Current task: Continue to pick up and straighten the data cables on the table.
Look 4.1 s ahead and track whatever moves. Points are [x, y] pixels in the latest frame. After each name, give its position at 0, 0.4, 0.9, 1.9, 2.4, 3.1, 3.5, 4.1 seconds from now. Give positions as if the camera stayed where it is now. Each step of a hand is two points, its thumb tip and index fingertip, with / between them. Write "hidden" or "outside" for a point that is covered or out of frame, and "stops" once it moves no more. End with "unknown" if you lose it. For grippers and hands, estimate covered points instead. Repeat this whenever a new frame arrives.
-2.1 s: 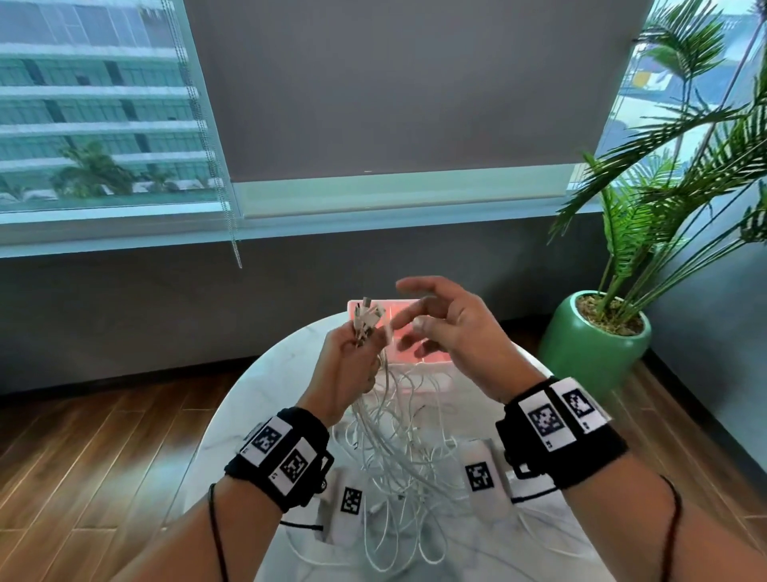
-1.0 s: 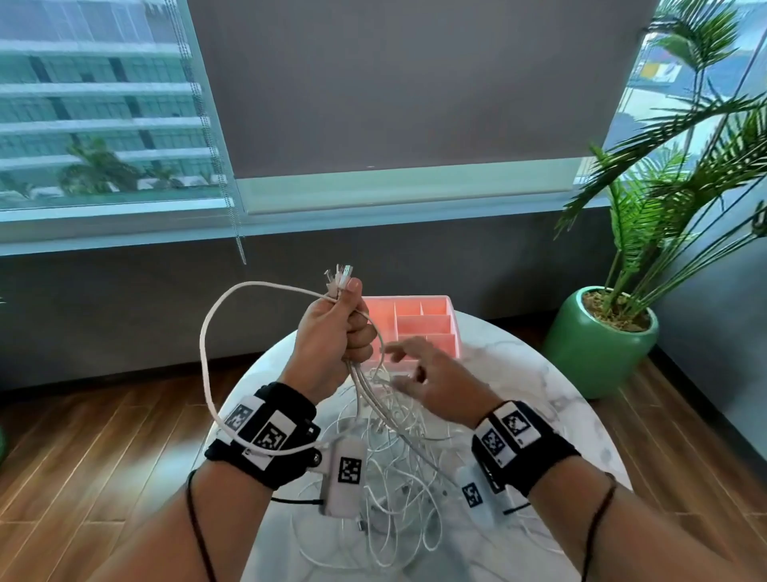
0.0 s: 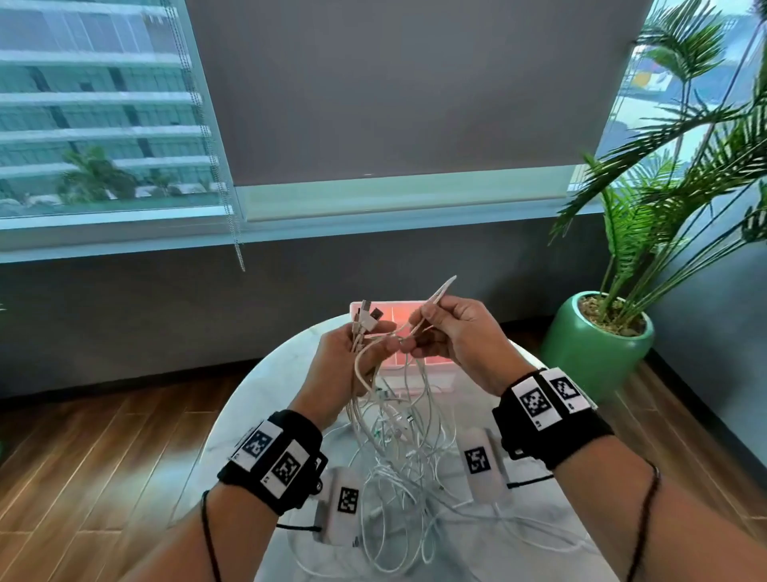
bundle of white data cables: [363, 390] [374, 389] [364, 389] [377, 396] [346, 384] [331, 388] [349, 401] [342, 392]
left hand: [395, 339]/[391, 332] [407, 377]/[403, 372] [382, 386]/[377, 383] [395, 391]/[393, 388] [347, 393]/[343, 398] [323, 399]/[321, 408] [357, 392]/[346, 395] [351, 391]/[348, 366]
right hand: [425, 307]/[413, 323] [428, 310]/[417, 326] [490, 241]/[472, 265] [413, 351]/[410, 363] [531, 293]/[524, 302] [535, 352]/[536, 362] [429, 404]/[432, 425] [462, 342]/[463, 340]

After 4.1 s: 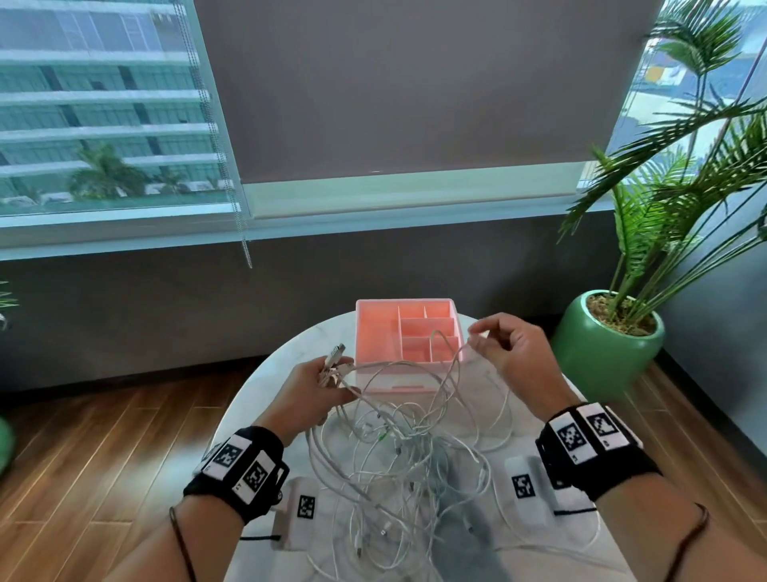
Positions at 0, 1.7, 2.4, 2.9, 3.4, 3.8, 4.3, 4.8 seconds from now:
bundle of white data cables: [348, 390] [332, 424] [361, 406] [350, 397] [366, 391] [366, 385] [353, 357] [394, 357]
left hand: [357, 389]/[354, 364] [353, 337]/[366, 346] [368, 308]/[387, 312] [327, 298]/[347, 299] [357, 287]/[377, 289] [338, 269]/[360, 269] [277, 259]/[300, 256] [298, 264]/[320, 263]

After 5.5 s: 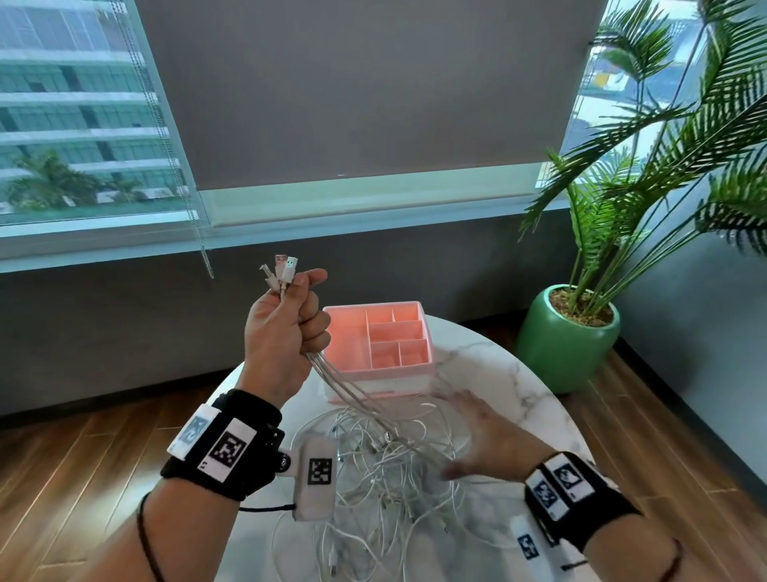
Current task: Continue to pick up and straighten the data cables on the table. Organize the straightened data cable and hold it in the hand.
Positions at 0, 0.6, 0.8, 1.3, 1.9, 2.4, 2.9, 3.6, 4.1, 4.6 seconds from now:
bundle of white data cables: [345, 391] [356, 383] [377, 390] [354, 435] [348, 438] [356, 429] [356, 455] [335, 434] [357, 445] [335, 468]
left hand: [301, 276]/[324, 277] [246, 290]/[267, 289] [279, 301]/[298, 303] [334, 354]/[349, 350] [337, 372]/[357, 371] [348, 372]/[373, 384] [359, 385]/[359, 400] [272, 360]/[270, 369] [277, 369]/[278, 383] [290, 377]/[291, 392]
right hand: [435, 478]/[428, 393] [545, 395]/[566, 422] [578, 405]/[602, 439] [494, 467]/[498, 446] [335, 392]/[331, 377] [352, 362]/[355, 357] [340, 362]/[334, 357] [394, 459]/[412, 483] [526, 433]/[548, 463] [520, 457]/[542, 473]

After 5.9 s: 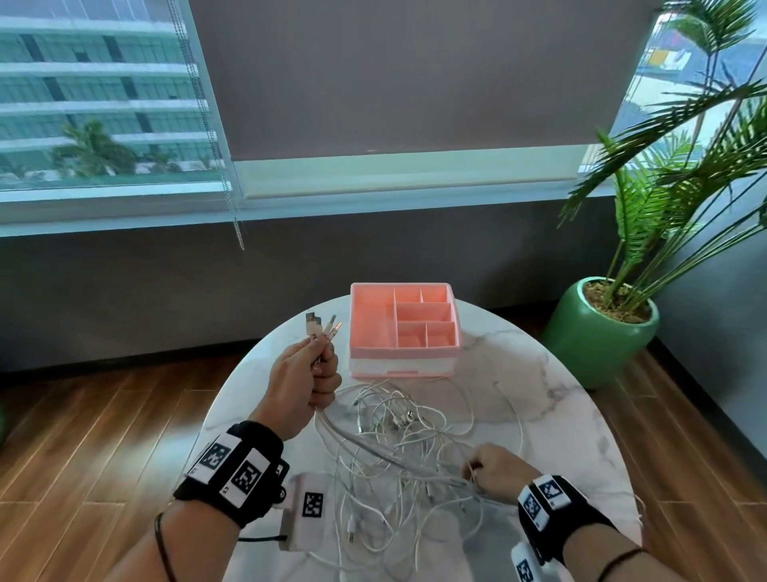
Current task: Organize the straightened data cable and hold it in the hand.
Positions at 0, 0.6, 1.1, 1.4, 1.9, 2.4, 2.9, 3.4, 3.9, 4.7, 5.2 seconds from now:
bundle of white data cables: [357, 444] [348, 449] [347, 447] [354, 448] [368, 430] [364, 402] [366, 408] [375, 416] [360, 435] [369, 414] [357, 396]
single white data cable: [465, 468] [469, 391] [474, 412] [489, 469] [462, 331] [378, 408] [414, 437] [399, 368] [430, 369] [382, 390] [406, 362]
left hand: [320, 339]/[321, 357] [320, 349]/[320, 364] [319, 346]/[320, 364] [330, 344]/[330, 361] [353, 332]/[352, 348] [348, 325]/[362, 336] [320, 328]/[337, 336] [363, 336]/[376, 353] [354, 356]/[371, 369] [369, 352]/[383, 366] [332, 313]/[341, 330]
right hand: [478, 476]/[465, 486] [472, 362]/[467, 382] [500, 405]/[504, 412] [488, 485]/[499, 486] [468, 313]/[459, 326] [375, 429]/[379, 436] [442, 458]/[446, 460] [405, 358]/[404, 353] [439, 373]/[437, 387] [375, 321]/[357, 314] [363, 411]/[364, 381]

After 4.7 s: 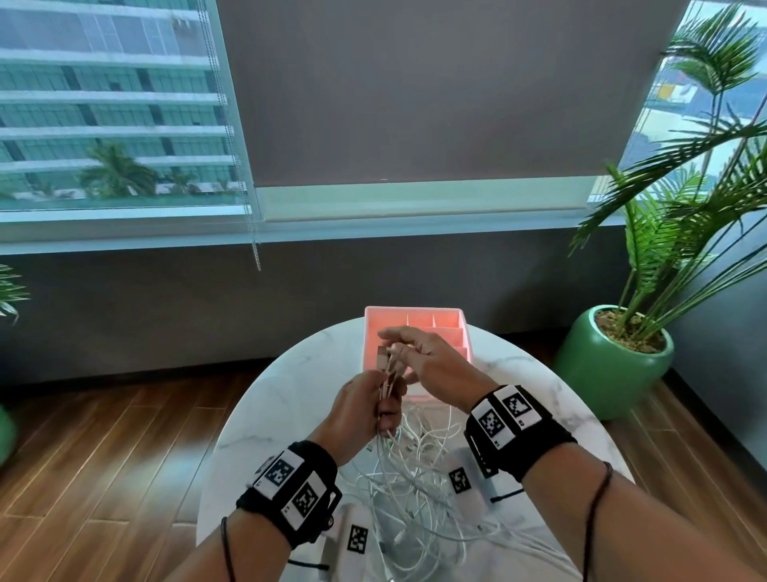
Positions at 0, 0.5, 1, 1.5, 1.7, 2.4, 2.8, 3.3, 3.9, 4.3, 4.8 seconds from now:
bundle of white data cables: [386, 438] [374, 419] [343, 411] [332, 408] [336, 406] [383, 421] [339, 389] [334, 417] [336, 421] [335, 430] [361, 415]
single white data cable: [398, 414] [422, 386] [462, 438] [528, 499] [524, 501] [431, 363] [405, 330] [469, 271] [465, 291] [559, 352] [578, 494]
left hand: [387, 376]/[400, 390] [352, 337]/[361, 353] [289, 314]/[301, 329] [270, 303]/[284, 317] [284, 303]/[295, 318] [410, 368]/[395, 380] [327, 291]/[332, 302] [343, 333]/[346, 342] [349, 336]/[349, 346] [329, 327]/[336, 337] [345, 299]/[346, 324]
right hand: [393, 345]/[376, 338] [380, 434]/[381, 404] [491, 457]/[496, 467] [518, 451]/[524, 448] [500, 454]/[512, 468] [423, 349]/[424, 358] [453, 471]/[458, 480] [496, 287]/[491, 314] [485, 322]/[473, 323] [584, 368]/[584, 375] [610, 479]/[593, 471]

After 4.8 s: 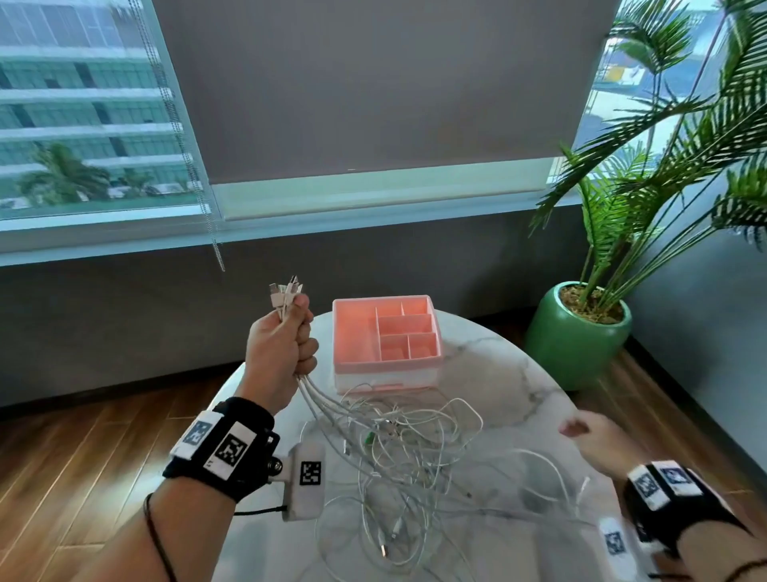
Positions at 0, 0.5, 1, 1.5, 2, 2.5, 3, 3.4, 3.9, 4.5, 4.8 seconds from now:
bundle of white data cables: [326, 408] [331, 372] [364, 397] [367, 446] [352, 437] [345, 420] [351, 421] [351, 419] [353, 414] [372, 430] [372, 455]
left hand: [301, 293]/[305, 318] [275, 238]/[283, 267] [233, 298]/[242, 320] [250, 342]/[258, 370] [309, 357]/[308, 381] [314, 381]/[314, 387] [286, 338]/[317, 370] [312, 357]/[317, 372] [322, 353]/[332, 369] [271, 351]/[277, 368] [288, 362]/[293, 379]
right hand: [574, 445]/[557, 439] [352, 421]/[351, 437] [530, 434]/[568, 448] [597, 456]/[614, 482] [372, 451]/[374, 409] [356, 432]/[366, 442] [376, 438]/[392, 447] [360, 440]/[376, 442] [357, 422]/[374, 437] [497, 442]/[525, 460] [517, 466]/[542, 469]

